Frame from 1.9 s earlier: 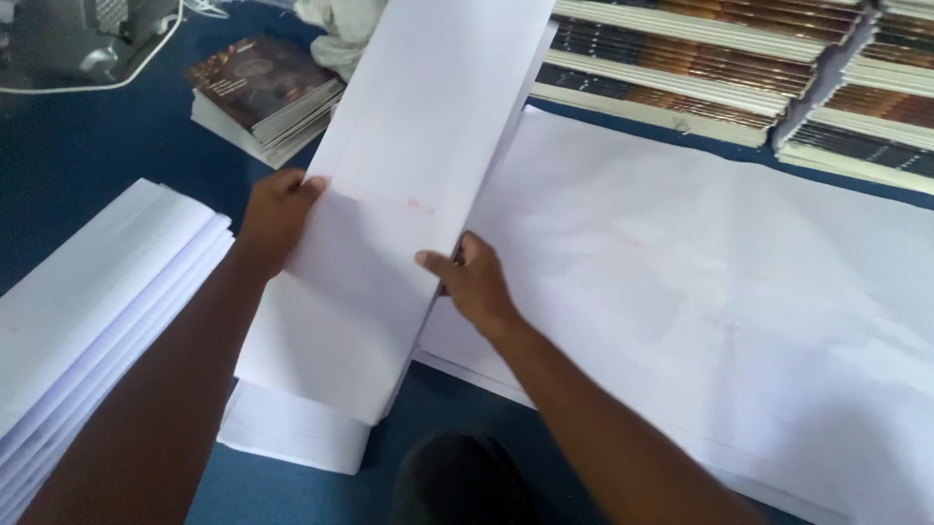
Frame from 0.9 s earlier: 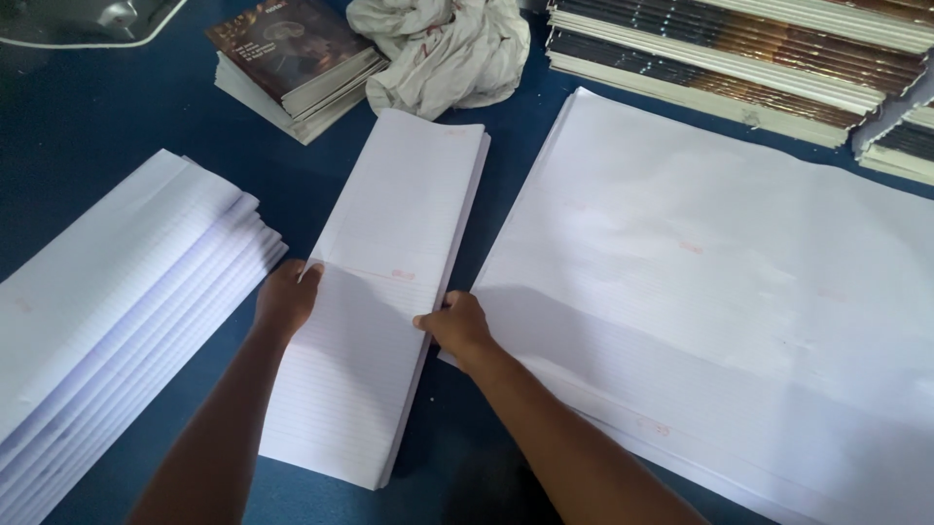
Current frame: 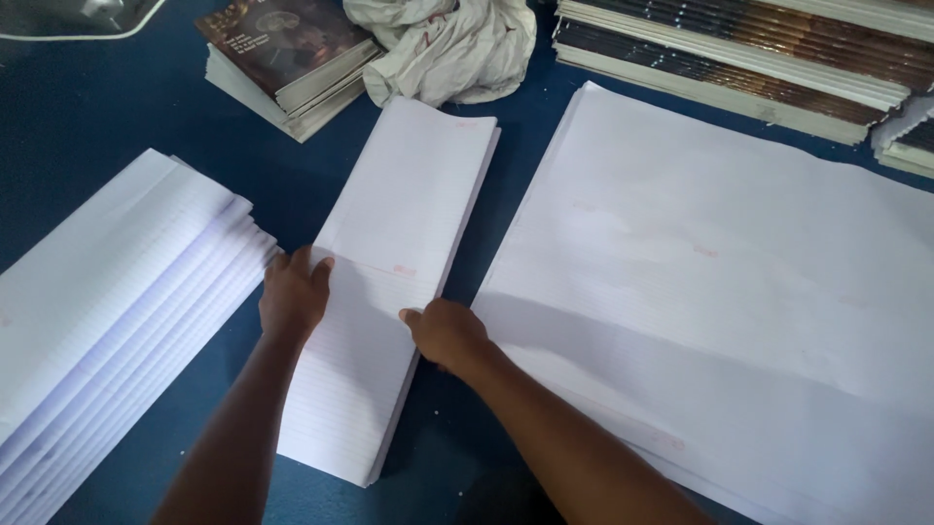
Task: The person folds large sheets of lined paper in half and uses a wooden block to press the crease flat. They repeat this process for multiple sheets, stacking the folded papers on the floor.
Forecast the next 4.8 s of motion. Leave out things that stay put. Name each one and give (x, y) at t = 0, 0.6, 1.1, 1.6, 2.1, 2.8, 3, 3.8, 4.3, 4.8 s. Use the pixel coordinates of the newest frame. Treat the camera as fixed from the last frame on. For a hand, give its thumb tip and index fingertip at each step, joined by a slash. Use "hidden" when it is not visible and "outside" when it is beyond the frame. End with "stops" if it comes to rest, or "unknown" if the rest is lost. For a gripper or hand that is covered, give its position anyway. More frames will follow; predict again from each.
left hand: (330, 259)/(309, 244) (329, 261)/(305, 244) (452, 241)/(456, 227) (683, 386)/(686, 368) (737, 507)/(779, 479) (737, 508)/(775, 480) (738, 512)/(776, 480) stops
right hand: (402, 311)/(430, 346) (406, 299)/(438, 331) (649, 301)/(636, 279) (858, 429)/(866, 408) outside outside outside outside outside outside

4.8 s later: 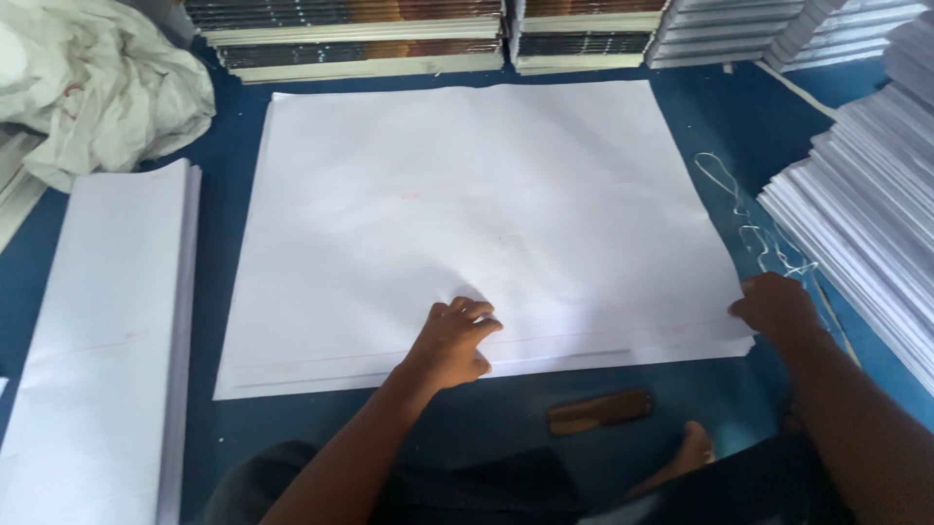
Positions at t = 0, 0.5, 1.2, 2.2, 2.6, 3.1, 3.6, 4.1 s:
stack of large lined paper sheets: (471, 219) (471, 217) (500, 208) (498, 198) (498, 201) (498, 206) (499, 209) (501, 217)
left hand: (479, 368)/(494, 329) (479, 368)/(494, 328) (483, 363)/(498, 325) (241, 313)/(224, 319) (257, 317)/(219, 326) (260, 313)/(217, 325) (250, 312)/(224, 313) (250, 293)/(219, 286)
right hand: (730, 311)/(749, 297) (738, 294)/(743, 303) (710, 318)/(739, 322) unknown

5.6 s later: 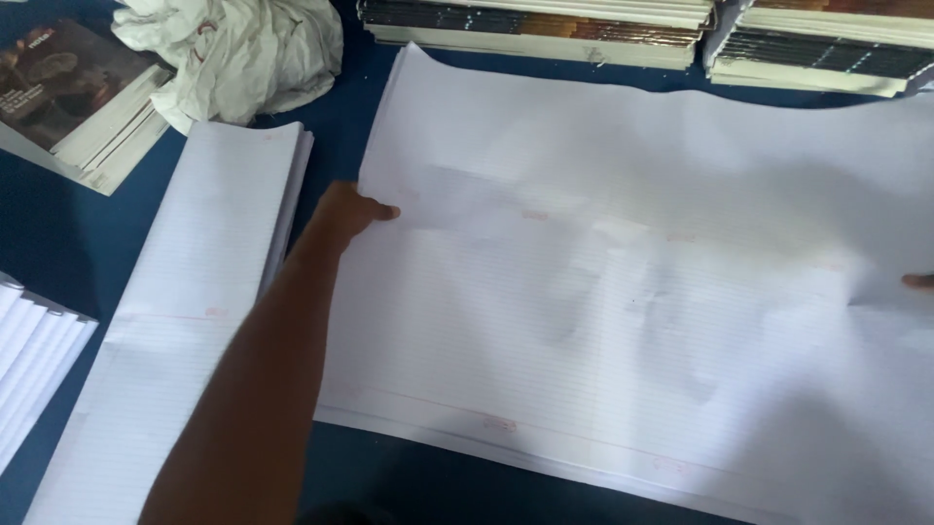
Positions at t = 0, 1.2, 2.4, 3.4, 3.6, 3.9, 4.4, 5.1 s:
stack of large lined paper sheets: (635, 262) (803, 7) (756, 67) (607, 240) (604, 241) (605, 241) (618, 248) (607, 284)
left hand: (403, 213)/(363, 198) outside outside (371, 197)/(336, 197) (368, 192)/(339, 198) (373, 201)/(333, 188) (384, 214)/(337, 185) (698, 422)/(705, 394)

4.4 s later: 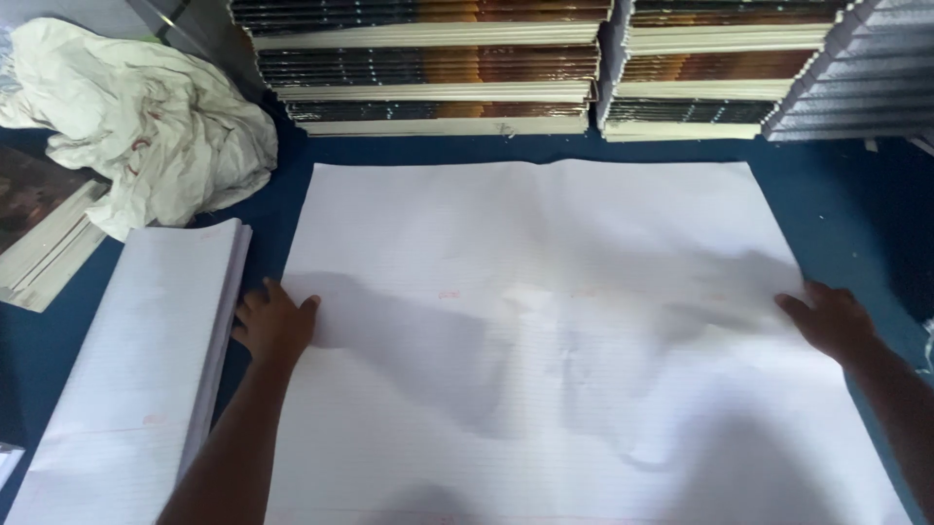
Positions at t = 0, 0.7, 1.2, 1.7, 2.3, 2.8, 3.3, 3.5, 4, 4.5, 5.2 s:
stack of large lined paper sheets: (543, 309) (538, 346) (538, 346) (538, 346) (538, 346) (540, 348) (541, 354) (540, 355) (547, 353) (545, 354) (548, 342)
left hand: (315, 302)/(262, 280) (637, 479)/(640, 449) outside/(733, 516) outside/(757, 524) outside/(754, 524) outside outside outside/(751, 522) (765, 502)/(748, 470) (781, 396)/(785, 401) (726, 315)/(745, 323)
right hand: (779, 300)/(807, 294) (836, 446)/(848, 410) (878, 479)/(881, 475) (864, 487)/(886, 499) (871, 493)/(896, 514) (883, 494)/(879, 497) (889, 501)/(899, 478) (889, 500)/(907, 473) outside outside outside

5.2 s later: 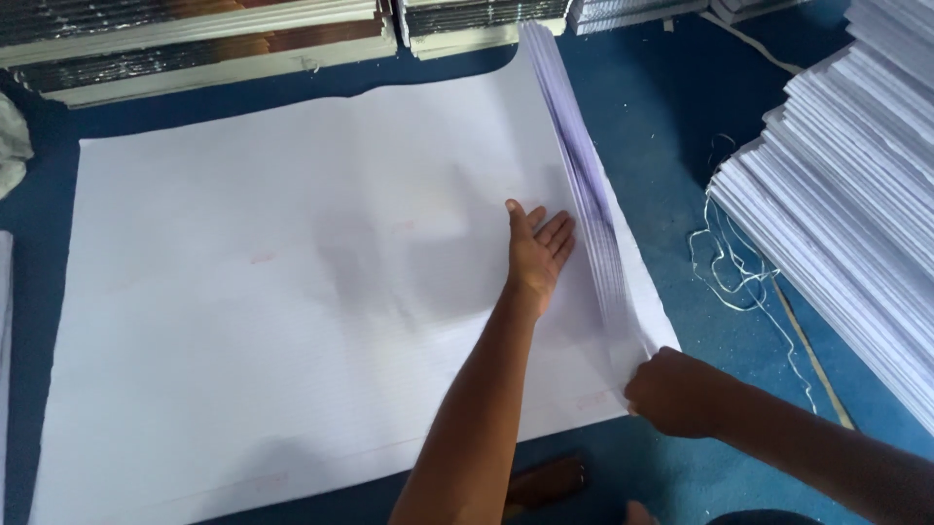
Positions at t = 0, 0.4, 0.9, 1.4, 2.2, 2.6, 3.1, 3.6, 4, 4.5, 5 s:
left hand: (506, 206)/(542, 210) (502, 197)/(540, 201) (568, 202)/(552, 197) (595, 215)/(552, 194) (594, 216)/(552, 195) (593, 216)/(553, 195) (594, 242)/(550, 181) (608, 225)/(581, 206) (605, 226)/(581, 207) (602, 226)/(581, 206) (586, 230)/(581, 190)
right hand: (645, 407)/(654, 407) (666, 414)/(664, 413) (659, 422)/(661, 419) (651, 420)/(657, 417) (650, 421)/(659, 418) (653, 420)/(659, 417) stops

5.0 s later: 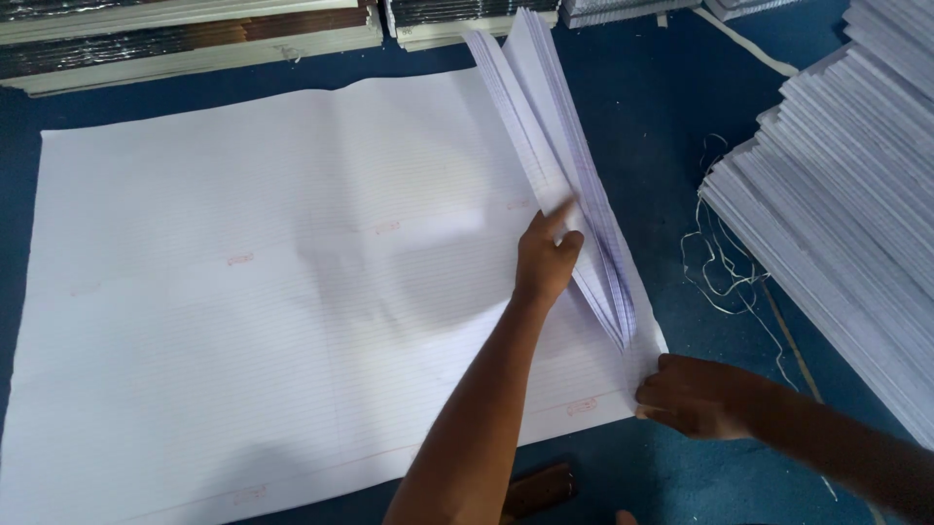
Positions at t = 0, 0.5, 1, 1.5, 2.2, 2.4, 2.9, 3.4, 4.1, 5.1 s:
left hand: (578, 230)/(573, 189) (602, 229)/(574, 205) (598, 230)/(573, 204) (579, 244)/(556, 188) (603, 234)/(577, 207) (601, 235)/(576, 206) (584, 241)/(558, 181) (588, 234)/(577, 206) (579, 226)/(578, 211) (603, 233)/(577, 212)

